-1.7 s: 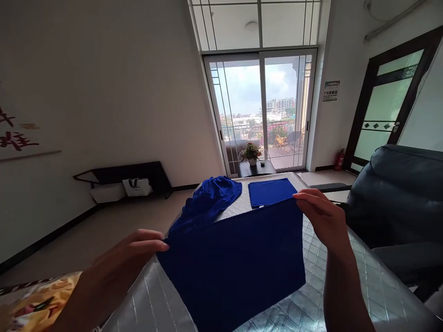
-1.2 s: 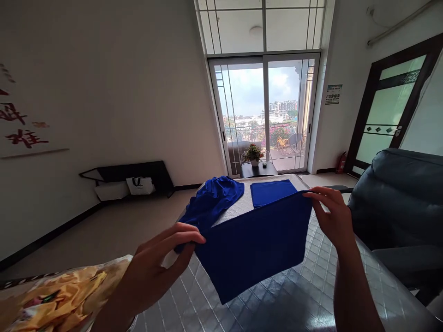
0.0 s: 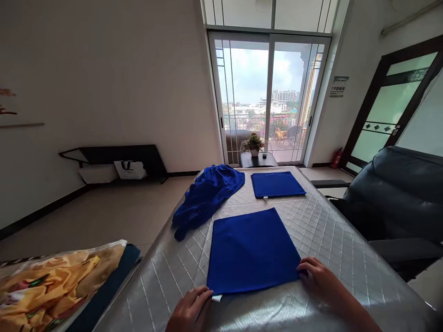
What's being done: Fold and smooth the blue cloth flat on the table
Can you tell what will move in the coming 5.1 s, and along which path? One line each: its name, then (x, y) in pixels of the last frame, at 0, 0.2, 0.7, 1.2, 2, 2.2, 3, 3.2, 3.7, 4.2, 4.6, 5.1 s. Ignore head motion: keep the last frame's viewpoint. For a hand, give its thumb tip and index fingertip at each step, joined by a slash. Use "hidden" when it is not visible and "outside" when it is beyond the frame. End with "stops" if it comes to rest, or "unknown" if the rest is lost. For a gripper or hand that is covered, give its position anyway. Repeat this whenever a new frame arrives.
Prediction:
blue square cloth: (251, 249) (253, 244) (255, 247) (275, 290) (263, 223) (262, 238) (263, 245) stops
left hand: (212, 298)/(216, 292) (211, 294)/(214, 285) (203, 271)/(202, 261) (195, 242)/(197, 231) (223, 243)/(223, 241) (229, 266)/(229, 269) (219, 283)/(222, 282) (219, 285)/(223, 282) (219, 290)/(223, 287) (285, 266)/(286, 255) (300, 268)/(295, 247) (300, 269)/(292, 248)
right hand: (299, 269)/(293, 271) (307, 276)/(299, 275) (321, 269)/(314, 258) (365, 246)/(359, 233) (318, 239)/(313, 236) (311, 259)/(305, 261) (318, 278)/(309, 273) (318, 278)/(309, 274) (315, 279)/(310, 281) (293, 259)/(291, 244) (294, 263)/(290, 247) (293, 263)/(292, 247)

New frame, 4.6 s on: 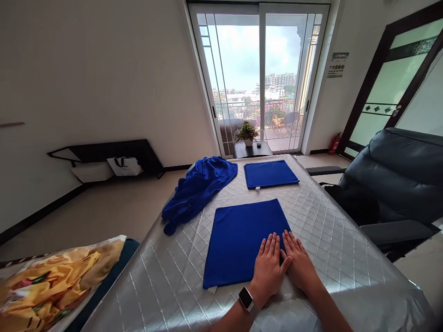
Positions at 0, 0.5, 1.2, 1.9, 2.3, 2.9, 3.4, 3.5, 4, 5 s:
left hand: (286, 258)/(282, 237) (287, 259)/(280, 238) (247, 263)/(234, 244) (227, 268)/(211, 251) (227, 268)/(210, 250) (224, 262)/(210, 250) (280, 237)/(271, 222) (279, 236)/(271, 221) (240, 235)/(230, 222) (227, 237)/(217, 227)
right hand: (282, 253)/(279, 237) (280, 253)/(281, 236) (281, 252)/(283, 235) (281, 252)/(284, 236) (273, 234)/(275, 220) (274, 226)/(276, 215) (275, 227)/(275, 215) (274, 227)/(275, 215) (273, 226)/(276, 215) (267, 211)/(270, 202)

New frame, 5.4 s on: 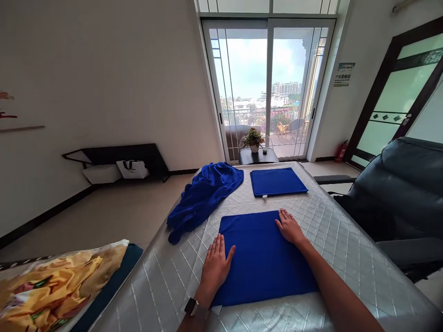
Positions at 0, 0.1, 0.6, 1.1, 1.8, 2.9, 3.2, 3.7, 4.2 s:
left hand: (234, 247)/(223, 235) (234, 247)/(223, 234) (278, 236)/(274, 224) (281, 221)/(274, 212) (238, 223)/(232, 214) (239, 226)/(236, 217) (238, 226)/(234, 216) (238, 226)/(234, 215) (244, 221)/(237, 212)

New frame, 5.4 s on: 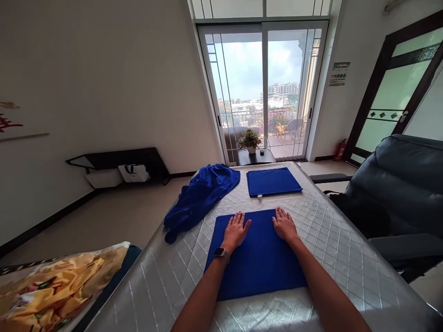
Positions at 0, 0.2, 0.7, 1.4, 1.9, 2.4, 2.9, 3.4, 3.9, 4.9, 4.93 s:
left hand: (247, 222)/(242, 214) (236, 223)/(231, 214) unknown
right hand: (274, 218)/(277, 208) (274, 218)/(277, 209) (274, 218)/(277, 209) (276, 226)/(278, 215) (276, 227)/(279, 216) (277, 228)/(277, 217) (276, 227)/(279, 216) (276, 227)/(279, 216) (276, 228)/(279, 217) (279, 241)/(281, 228) (279, 241)/(281, 228)

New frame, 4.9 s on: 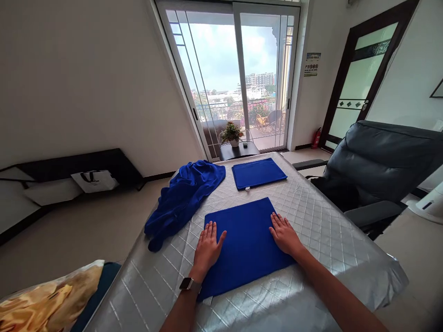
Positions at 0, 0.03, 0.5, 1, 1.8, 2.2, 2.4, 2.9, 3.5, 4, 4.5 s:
left hand: (225, 234)/(215, 223) (224, 234)/(215, 223) (269, 230)/(263, 216) (269, 230)/(262, 217) (222, 248)/(213, 234) (223, 247)/(214, 234) (223, 247)/(214, 233) (230, 246)/(222, 230) (281, 246)/(274, 229) (242, 265)/(234, 245) (225, 275)/(212, 255)
right hand: (270, 228)/(271, 216) (270, 228)/(271, 216) (272, 228)/(271, 215) (272, 228)/(271, 215) (272, 228)/(272, 216) (274, 235)/(275, 222) (276, 242)/(276, 227) (276, 243)/(277, 228) stops

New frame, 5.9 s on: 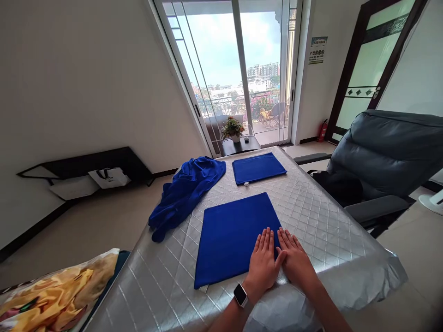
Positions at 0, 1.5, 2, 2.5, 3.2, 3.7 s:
left hand: (282, 253)/(275, 231) (216, 270)/(203, 253) (259, 235)/(253, 219) (238, 232)/(230, 219) (218, 236)/(208, 226) (217, 236)/(207, 226)
right hand: (278, 248)/(277, 232) (269, 223)/(270, 211) (269, 225)/(270, 212) (270, 225)/(269, 212) (266, 218)/(267, 207) (262, 209)/(264, 199)

